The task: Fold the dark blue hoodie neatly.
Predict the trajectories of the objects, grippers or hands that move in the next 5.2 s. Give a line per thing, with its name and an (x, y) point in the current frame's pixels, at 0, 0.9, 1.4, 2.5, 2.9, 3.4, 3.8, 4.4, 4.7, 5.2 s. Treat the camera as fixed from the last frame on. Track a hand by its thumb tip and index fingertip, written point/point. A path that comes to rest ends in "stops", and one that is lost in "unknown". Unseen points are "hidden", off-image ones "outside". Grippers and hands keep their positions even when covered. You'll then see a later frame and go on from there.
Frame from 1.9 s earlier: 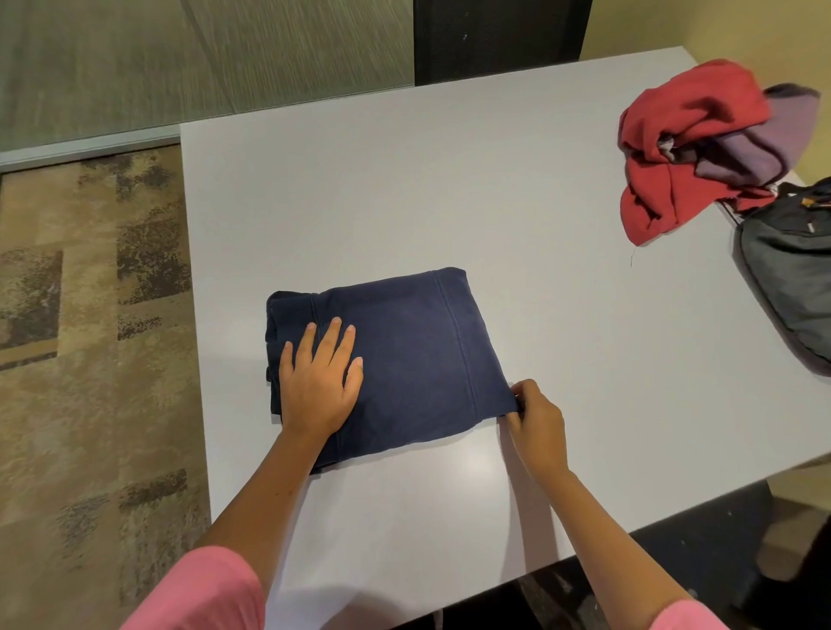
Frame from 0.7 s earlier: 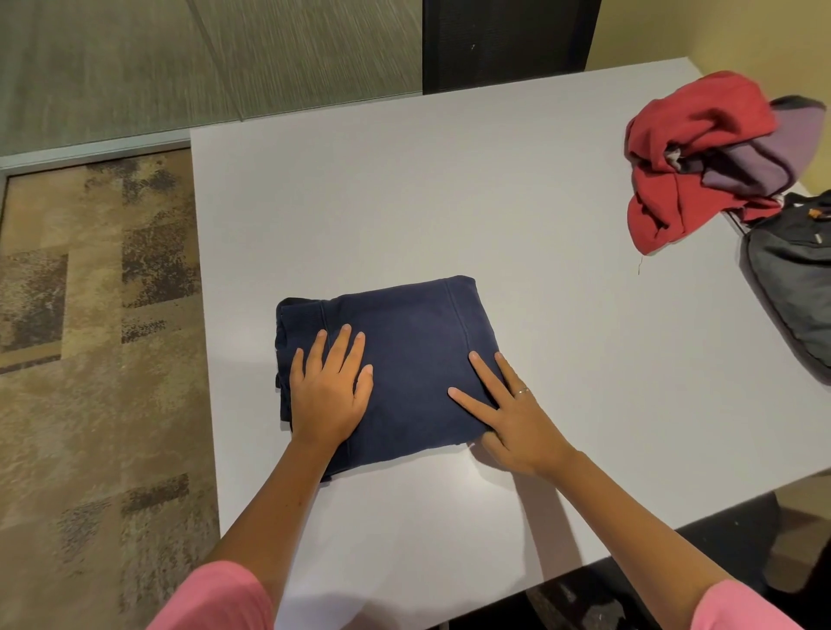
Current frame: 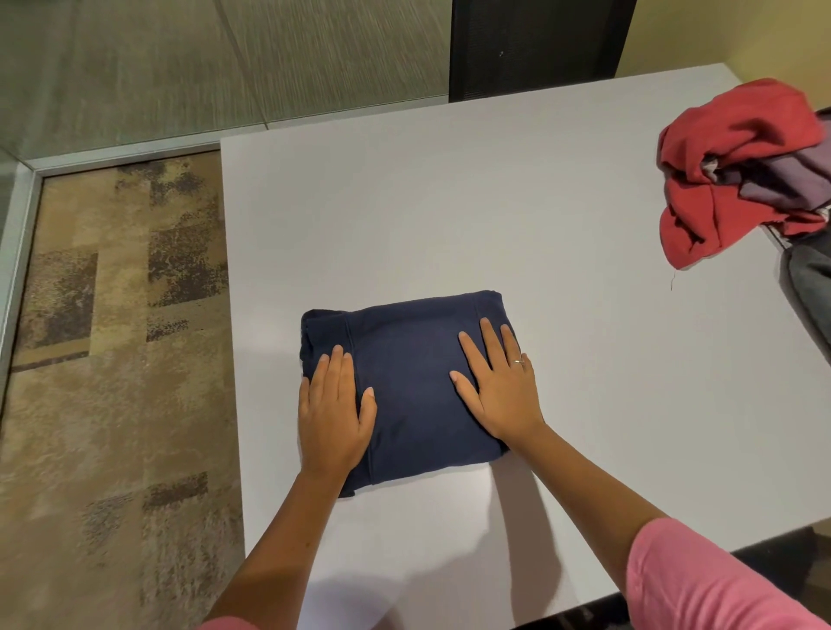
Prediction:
dark blue hoodie: (409, 387) (419, 393) (448, 380) (490, 381) (460, 397) (436, 455) (437, 450) stops
left hand: (365, 390)/(345, 359) (351, 383)/(305, 381) (367, 377)/(327, 371) (373, 345)/(366, 309) (343, 336)/(346, 290) (351, 350)/(332, 322) (341, 356)/(343, 348) (347, 330)/(346, 327) (360, 333)/(332, 326) (364, 352)/(331, 334)
right hand: (457, 367)/(466, 337) (449, 383)/(473, 343) (423, 470)/(422, 397) (583, 323)/(593, 282) (561, 302)/(572, 267) (490, 337)/(486, 321) (489, 350)/(482, 337) (498, 336)/(491, 323) (478, 349)/(498, 320) (428, 415)/(442, 365)

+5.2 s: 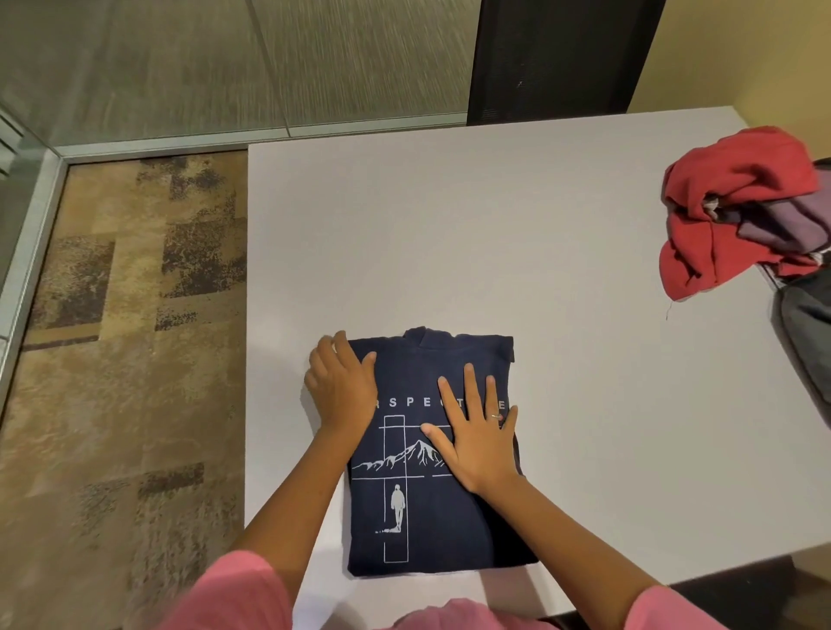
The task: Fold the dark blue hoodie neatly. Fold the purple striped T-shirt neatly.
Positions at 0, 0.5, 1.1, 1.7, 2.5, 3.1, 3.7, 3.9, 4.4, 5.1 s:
dark blue hoodie: (435, 452) (432, 453) (429, 451) (465, 444) (746, 440) (761, 447) (761, 439) (751, 408) stops
purple striped T-shirt: (792, 218) (792, 218) (792, 218) (792, 218) (792, 218) (792, 218) (792, 218) (792, 218) (808, 209) (799, 223)
left hand: (371, 359)/(342, 339) (417, 462)/(404, 425) (367, 428)/(343, 413) (425, 410)/(419, 422) (726, 427)/(715, 431) (717, 351)/(671, 355) (666, 324)/(656, 323) (624, 339)/(621, 310) (631, 311)/(620, 285) (628, 310)/(617, 288)
right hand: (428, 423)/(445, 377) (444, 449)/(458, 420) (483, 435)/(509, 427) (551, 425)/(551, 426) outside (777, 380)/(783, 364) (791, 359)/(779, 358) (790, 322)/(783, 311) (785, 246)/(822, 214) outside

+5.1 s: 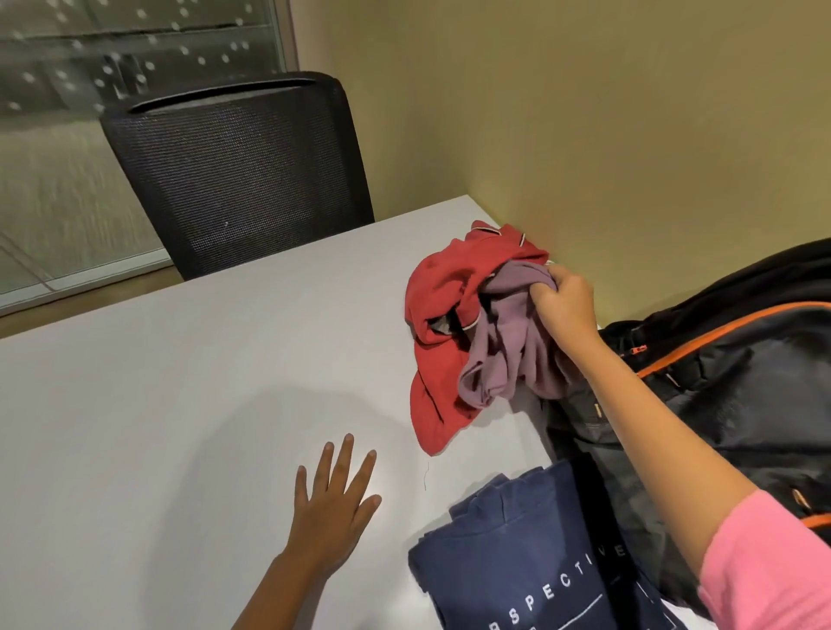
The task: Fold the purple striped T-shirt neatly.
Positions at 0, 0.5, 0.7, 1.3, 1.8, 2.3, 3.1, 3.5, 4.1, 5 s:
purple striped T-shirt: (517, 335) (481, 356) (440, 370) outside outside outside outside outside hidden outside
left hand: (372, 496)/(365, 457) (440, 516)/(370, 408) (431, 523)/(311, 404) unknown
right hand: (541, 289)/(538, 295) (522, 234)/(493, 232) (498, 198)/(459, 192) outside unknown

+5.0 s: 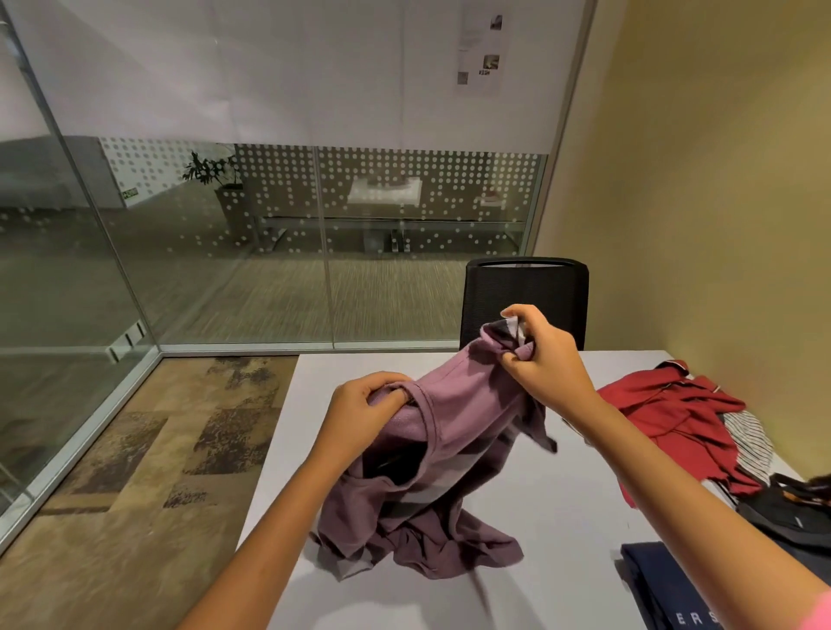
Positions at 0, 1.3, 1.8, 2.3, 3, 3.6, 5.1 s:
purple striped T-shirt: (431, 461) (415, 469) (442, 437) (435, 385) (413, 318) (492, 417) (418, 431)
left hand: (400, 389)/(411, 384) (343, 391)/(349, 399) (349, 312)/(346, 313) (317, 204)/(301, 214) (267, 102)/(244, 116) (487, 252)/(471, 254) (356, 250)/(363, 262)
right hand: (503, 353)/(505, 323) (525, 360)/(511, 351) (590, 325)/(591, 325) (589, 228)/(605, 236) (600, 104)/(605, 118) (463, 237)/(471, 221) (450, 415)/(465, 444)

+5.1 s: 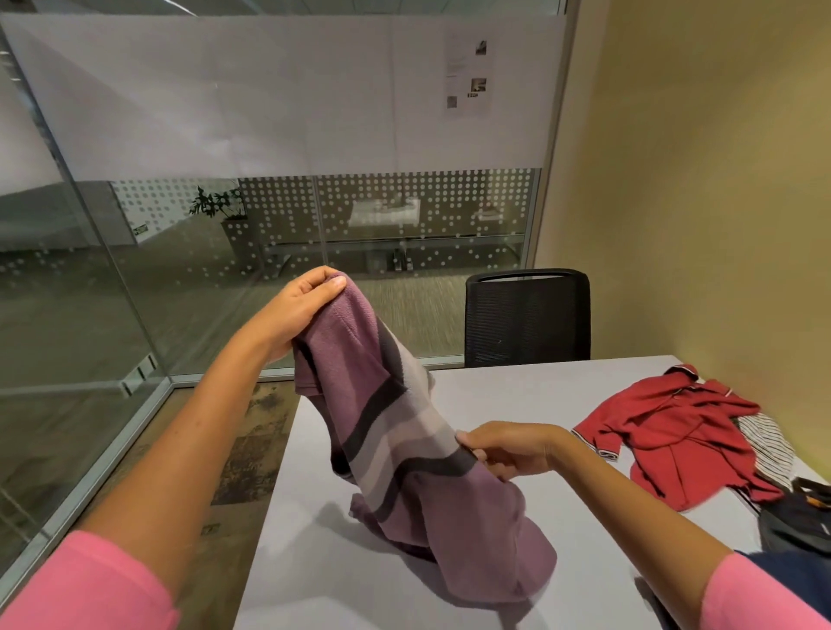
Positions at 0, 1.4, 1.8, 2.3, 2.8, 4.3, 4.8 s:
purple striped T-shirt: (418, 455) (418, 426) (373, 400) (402, 459) (439, 475) (425, 264) (432, 409)
left hand: (348, 280)/(355, 291) (357, 275)/(359, 280) (282, 249)/(282, 249) (246, 348)/(241, 344) (229, 427)/(220, 435) (252, 213)/(260, 205) (257, 473)/(269, 467)
right hand: (450, 437)/(467, 465) (475, 422)/(492, 429) (525, 415)/(523, 413) (628, 327)/(627, 321) (667, 325)/(669, 320) (620, 215)/(621, 212) (614, 446)/(620, 447)

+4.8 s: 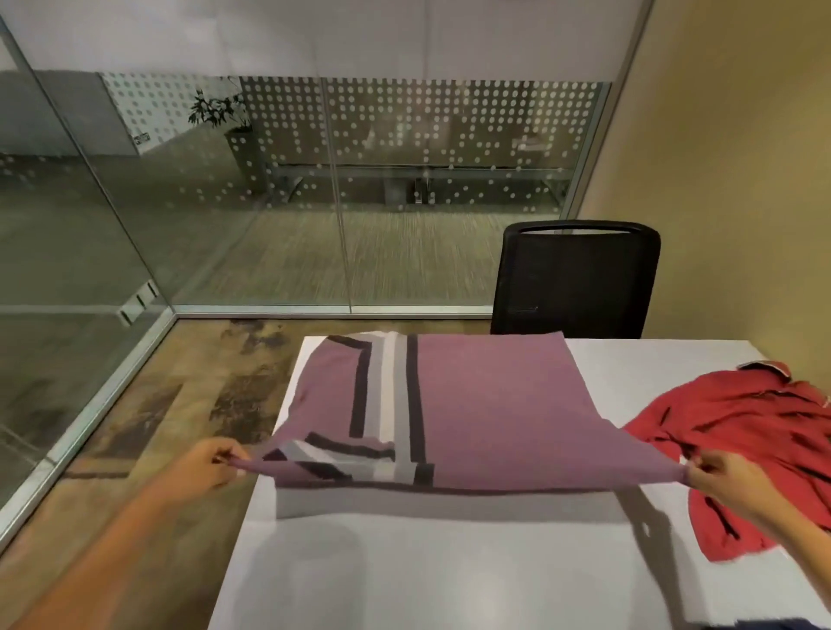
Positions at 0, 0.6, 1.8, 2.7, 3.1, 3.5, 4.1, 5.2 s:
purple striped T-shirt: (454, 416) (453, 479) (442, 448) (443, 486) (446, 488) (449, 480) (443, 478) (462, 510)
left hand: (226, 481)/(240, 477) (223, 605)/(239, 605) (252, 526)/(244, 539) (223, 576)/(214, 563) (310, 488)/(289, 483) (299, 484)/(305, 482) (255, 537)/(233, 556) (271, 469)/(270, 461)
right hand: (691, 483)/(705, 492) (702, 600)/(705, 600) (642, 522)/(654, 526) (667, 577)/(673, 555) (650, 540)/(646, 522) (649, 501)/(657, 516) (638, 545)/(661, 560) (639, 496)/(634, 482)

